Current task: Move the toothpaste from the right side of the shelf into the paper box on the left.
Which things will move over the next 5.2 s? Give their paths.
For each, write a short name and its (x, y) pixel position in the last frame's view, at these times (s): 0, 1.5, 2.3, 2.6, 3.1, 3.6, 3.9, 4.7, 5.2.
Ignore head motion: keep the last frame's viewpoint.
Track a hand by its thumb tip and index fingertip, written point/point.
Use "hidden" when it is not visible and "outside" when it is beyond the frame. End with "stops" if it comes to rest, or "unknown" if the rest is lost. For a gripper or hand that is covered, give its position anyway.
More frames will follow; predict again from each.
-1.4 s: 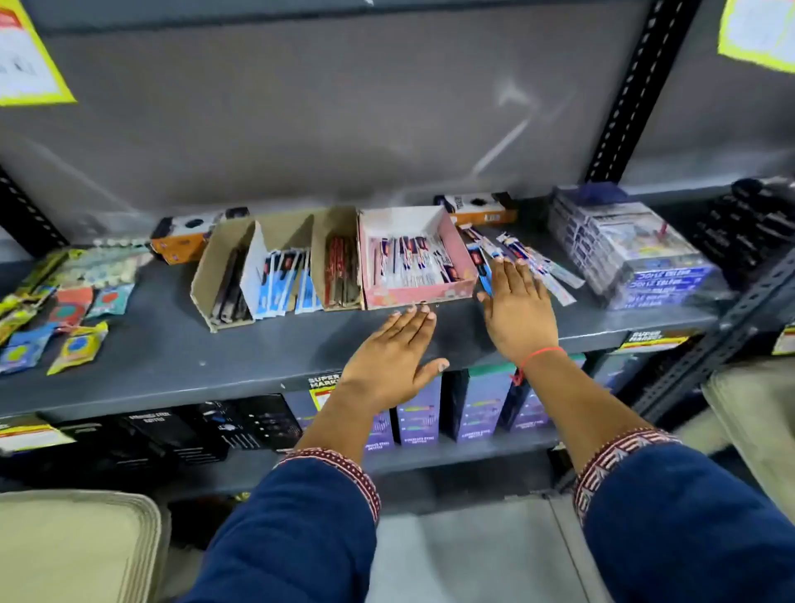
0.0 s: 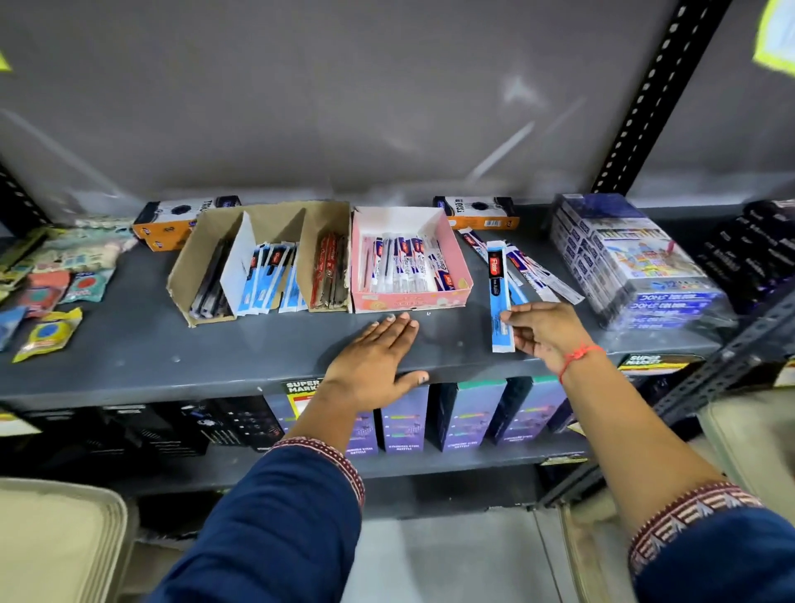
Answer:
light blue toothpaste packet: (499, 296) (289, 254) (293, 275) (293, 275) (293, 275) (293, 275) (293, 275) hidden hidden
light blue toothpaste packet: (487, 256) (487, 256) (487, 256) (487, 256) (503, 276) (508, 264) (417, 262) (242, 275) (272, 263)
left hand: (425, 367)/(415, 313) (275, 366)/(256, 317) (307, 366)/(297, 322) (373, 356)/(366, 320) (388, 350)/(378, 313) (386, 348)/(379, 310) (363, 350)/(356, 316) (261, 350)/(254, 321) (258, 350)/(254, 317)
right hand: (497, 318)/(506, 312) (274, 277)/(282, 279) (344, 248)/(341, 232) (470, 281)/(468, 259) (520, 296)/(527, 287) (499, 274)/(508, 274) (424, 276)/(419, 263) (269, 281)/(254, 255) (283, 264)/(288, 259)

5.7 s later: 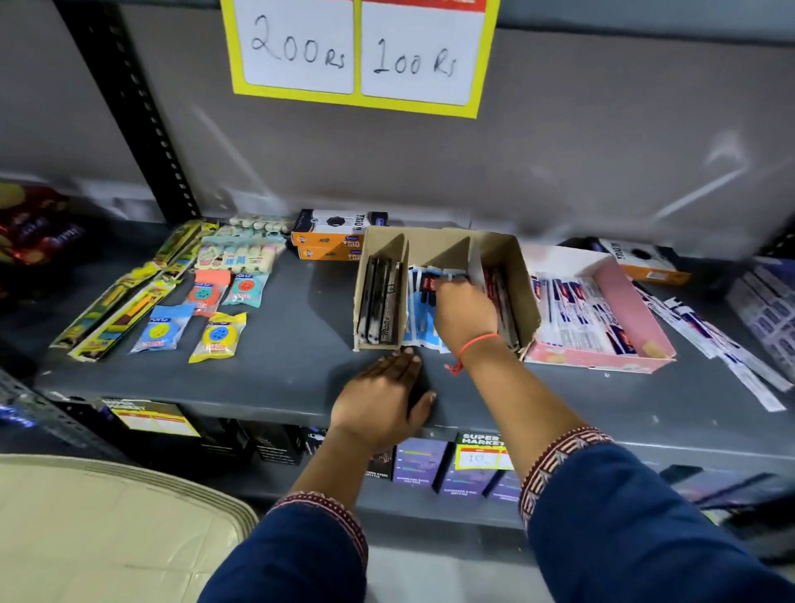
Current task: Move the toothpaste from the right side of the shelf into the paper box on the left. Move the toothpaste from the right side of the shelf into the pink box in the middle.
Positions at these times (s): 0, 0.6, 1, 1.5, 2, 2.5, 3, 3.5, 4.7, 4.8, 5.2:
white and navy toothpaste packet: (678, 322) (678, 322) (678, 322) (673, 309) (698, 306) (714, 294) (618, 307) (622, 317) (622, 317) (622, 317) hidden
white and navy toothpaste packet: (728, 356) (728, 356) (728, 356) (728, 356) (728, 356) (728, 356) (728, 356) (728, 356) (685, 283) (674, 282) (608, 315)
left hand: (429, 391)/(416, 350) (543, 415)/(521, 369) (626, 414)/(605, 369) (623, 413)/(610, 368) (625, 414)/(611, 368) (627, 414)/(614, 365) (620, 449)/(604, 407) (623, 424)/(604, 379) (626, 414)/(609, 367) (625, 413)/(611, 366) (613, 433)/(597, 392)
right hand: (453, 302)/(443, 286) (655, 338)/(658, 306) (721, 359)/(717, 346) (697, 326)/(683, 315) (680, 323)/(697, 315) (682, 324)/(695, 314) (632, 302)/(616, 302) (673, 301)/(661, 299) (656, 311)/(677, 308) (654, 309)/(670, 306) (610, 320)/(606, 307)

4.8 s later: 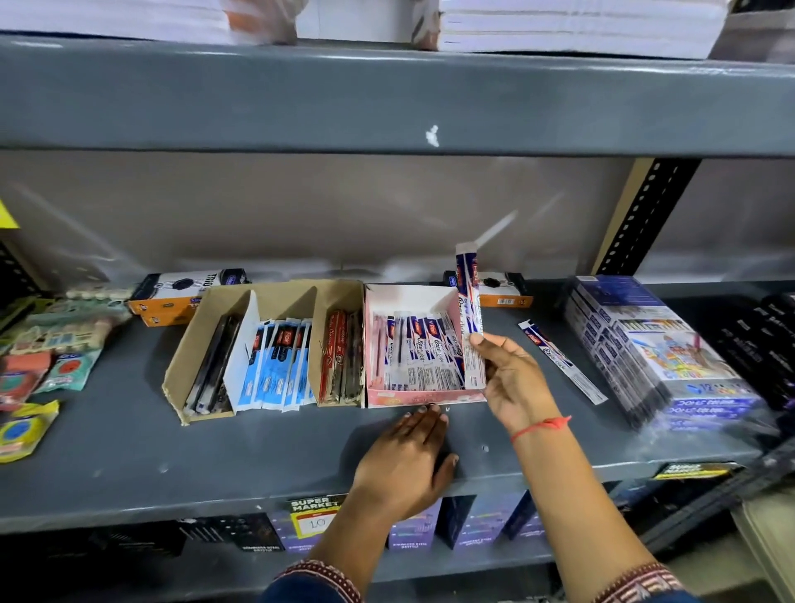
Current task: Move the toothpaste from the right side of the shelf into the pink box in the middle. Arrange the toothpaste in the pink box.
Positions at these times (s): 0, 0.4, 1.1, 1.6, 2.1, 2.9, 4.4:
white and navy toothpaste packet: (470, 317) (443, 350) (446, 353) (446, 353) (446, 353) hidden hidden
white and navy toothpaste packet: (563, 362) (563, 362) (546, 344) (553, 378) (548, 356) (454, 331) (437, 350)
left hand: (454, 449)/(445, 401) (450, 470)/(438, 428) (457, 476)/(447, 438) (452, 447)/(445, 401) (429, 442)/(427, 403) (431, 440)/(428, 402) (427, 445)/(424, 418)
right hand: (465, 343)/(472, 339) (448, 354)/(445, 341) (563, 360)/(567, 355) (546, 387)/(549, 394) (542, 381)/(551, 374) (458, 343)/(453, 331) (402, 358)/(406, 340)

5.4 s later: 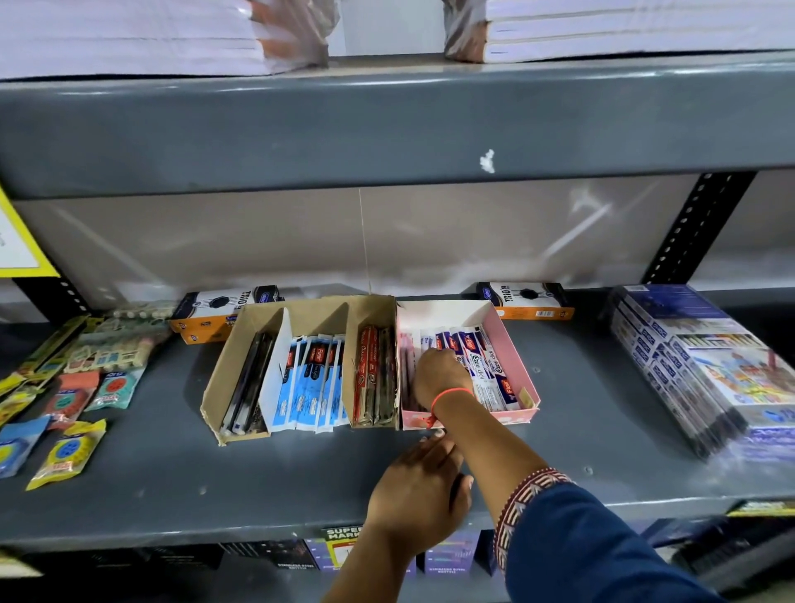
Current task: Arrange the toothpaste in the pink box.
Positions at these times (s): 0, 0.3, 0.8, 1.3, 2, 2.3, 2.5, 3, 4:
white and navy toothpaste packet: hidden (420, 351) (430, 367) (442, 369) (428, 366) stops
left hand: (468, 475)/(466, 458) (464, 481)/(462, 475) (469, 500)/(466, 462) (465, 503)/(462, 460) (469, 490)/(464, 454) (470, 469)/(467, 434) (469, 472)/(465, 449) (472, 503)/(467, 462) (471, 501)/(464, 460)
right hand: (430, 376)/(437, 359) (425, 368)/(434, 353) (432, 375)/(432, 374) (435, 364)/(429, 370) (428, 368)/(427, 365) (425, 376)/(424, 376) (426, 368)/(427, 367) (465, 358)/(463, 367) (492, 384)/(494, 381)

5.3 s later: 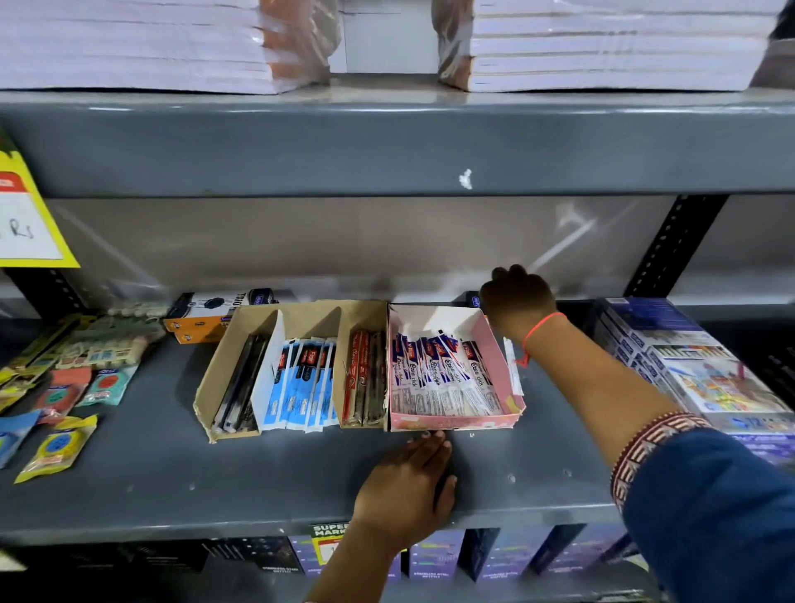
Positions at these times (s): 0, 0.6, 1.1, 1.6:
left hand: (450, 495)/(447, 458) (457, 500)/(451, 458) (464, 512)/(457, 469) (448, 495)/(444, 456)
right hand: (494, 294)/(491, 290) (463, 328)/(459, 328) (464, 338)/(457, 333) (464, 353)/(453, 342)

